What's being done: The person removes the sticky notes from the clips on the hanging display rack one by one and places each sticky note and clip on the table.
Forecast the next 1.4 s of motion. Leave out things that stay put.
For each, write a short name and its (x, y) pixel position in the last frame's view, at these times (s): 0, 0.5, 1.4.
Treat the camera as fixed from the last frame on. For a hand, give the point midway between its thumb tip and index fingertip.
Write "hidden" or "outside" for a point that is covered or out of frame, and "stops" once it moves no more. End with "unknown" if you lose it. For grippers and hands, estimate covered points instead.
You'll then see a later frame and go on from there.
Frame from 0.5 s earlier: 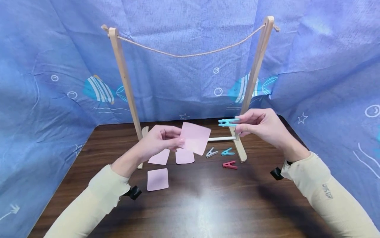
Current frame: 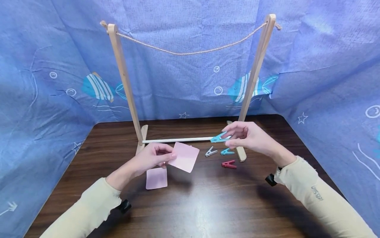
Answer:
pink sticky note: (184, 157) (184, 165) (184, 175)
turquoise plastic clothespin: (220, 138) (216, 156) (214, 167)
left hand: (176, 158) (176, 165) (176, 174)
right hand: (226, 139) (219, 156) (218, 168)

